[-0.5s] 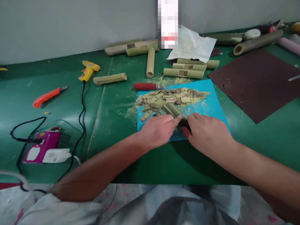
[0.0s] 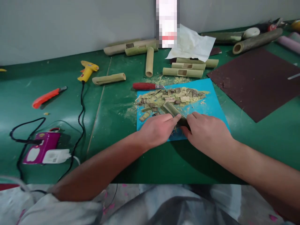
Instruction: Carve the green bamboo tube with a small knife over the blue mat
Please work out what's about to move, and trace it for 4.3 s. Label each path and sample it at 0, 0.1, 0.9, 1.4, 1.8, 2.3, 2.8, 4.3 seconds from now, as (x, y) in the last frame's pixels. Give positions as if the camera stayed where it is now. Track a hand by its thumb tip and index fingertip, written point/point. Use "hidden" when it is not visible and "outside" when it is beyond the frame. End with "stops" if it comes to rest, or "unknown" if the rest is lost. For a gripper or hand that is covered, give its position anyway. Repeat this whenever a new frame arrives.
left hand: (171, 117)/(176, 110) (170, 115)/(174, 108) (168, 113)/(172, 107) (170, 114)/(172, 107) (171, 116)/(175, 109) (171, 116)/(175, 108) (170, 113)/(173, 106) (165, 101)/(171, 101)

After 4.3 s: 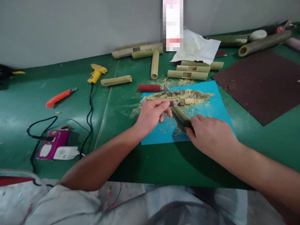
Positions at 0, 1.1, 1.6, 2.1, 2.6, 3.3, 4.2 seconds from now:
small folded piece of dark sandpaper: (172, 103) (165, 114) hidden hidden hidden hidden hidden
left hand: (170, 103)/(175, 103) (169, 110)/(173, 105) (174, 114)/(176, 112) (176, 117)/(179, 115) (175, 116)/(178, 113) (176, 116)/(177, 113) (177, 119)/(179, 117)

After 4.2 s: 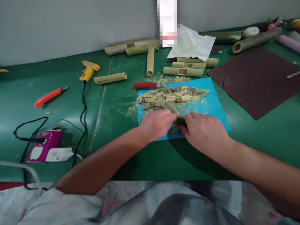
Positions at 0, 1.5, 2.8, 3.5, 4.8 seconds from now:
left hand: (174, 116)/(176, 114) (170, 111)/(172, 107) (173, 115)/(176, 113) (174, 116)/(177, 113) (172, 114)/(174, 110)

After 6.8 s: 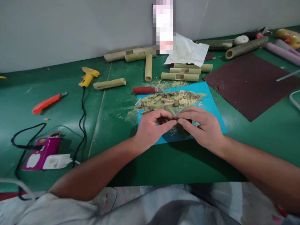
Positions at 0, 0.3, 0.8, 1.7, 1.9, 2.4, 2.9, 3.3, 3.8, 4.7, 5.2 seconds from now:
small folded piece of dark sandpaper: (174, 119) (175, 119) (175, 120) (176, 120) (175, 118) (175, 119) (178, 120) (158, 111) (158, 114) hidden hidden
left hand: (177, 121)/(172, 122) (175, 122)/(173, 122) (173, 122)/(172, 123) (175, 123)/(173, 125) (174, 120)/(172, 121) (176, 118)/(173, 121) (180, 123)/(175, 121) (166, 111)/(169, 109) (166, 112)/(167, 112) (170, 117)/(170, 117) (170, 117)/(169, 119)
right hand: (180, 120)/(174, 121) (180, 119)/(176, 121) (180, 121)/(177, 121) (180, 120)/(179, 126) (178, 120)/(179, 122) (179, 122)/(178, 124) (183, 119)/(178, 122) (176, 127)/(187, 125) (177, 129)/(186, 131) (179, 130)/(186, 132) (180, 130)/(186, 132)

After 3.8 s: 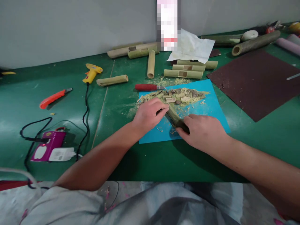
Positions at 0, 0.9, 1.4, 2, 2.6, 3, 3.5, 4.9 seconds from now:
green bamboo tube: (177, 120) (178, 123) (178, 123) (178, 123) (177, 121) (177, 123) (177, 121) (184, 115)
left hand: (168, 109)/(169, 110) (172, 115)/(172, 115) (172, 114)/(170, 117) (172, 114)/(172, 115) (171, 113)/(171, 113) (171, 112)/(171, 113) (170, 110)/(170, 113) (171, 112)/(173, 111)
right hand: (178, 127)/(188, 130) (181, 128)/(188, 130) (181, 128)/(188, 131) (182, 128)/(189, 131) (182, 129)/(189, 132) (182, 129)/(189, 132) (182, 129)/(189, 131) (183, 120)/(184, 114)

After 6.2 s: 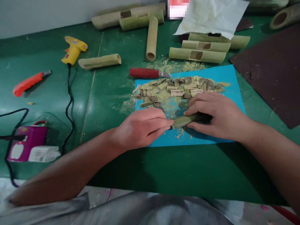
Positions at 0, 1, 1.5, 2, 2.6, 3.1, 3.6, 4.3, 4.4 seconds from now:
left hand: (167, 128)/(174, 126) (173, 124)/(175, 128) (172, 124)/(175, 128) (172, 126)/(176, 126) (173, 124)/(175, 126) stops

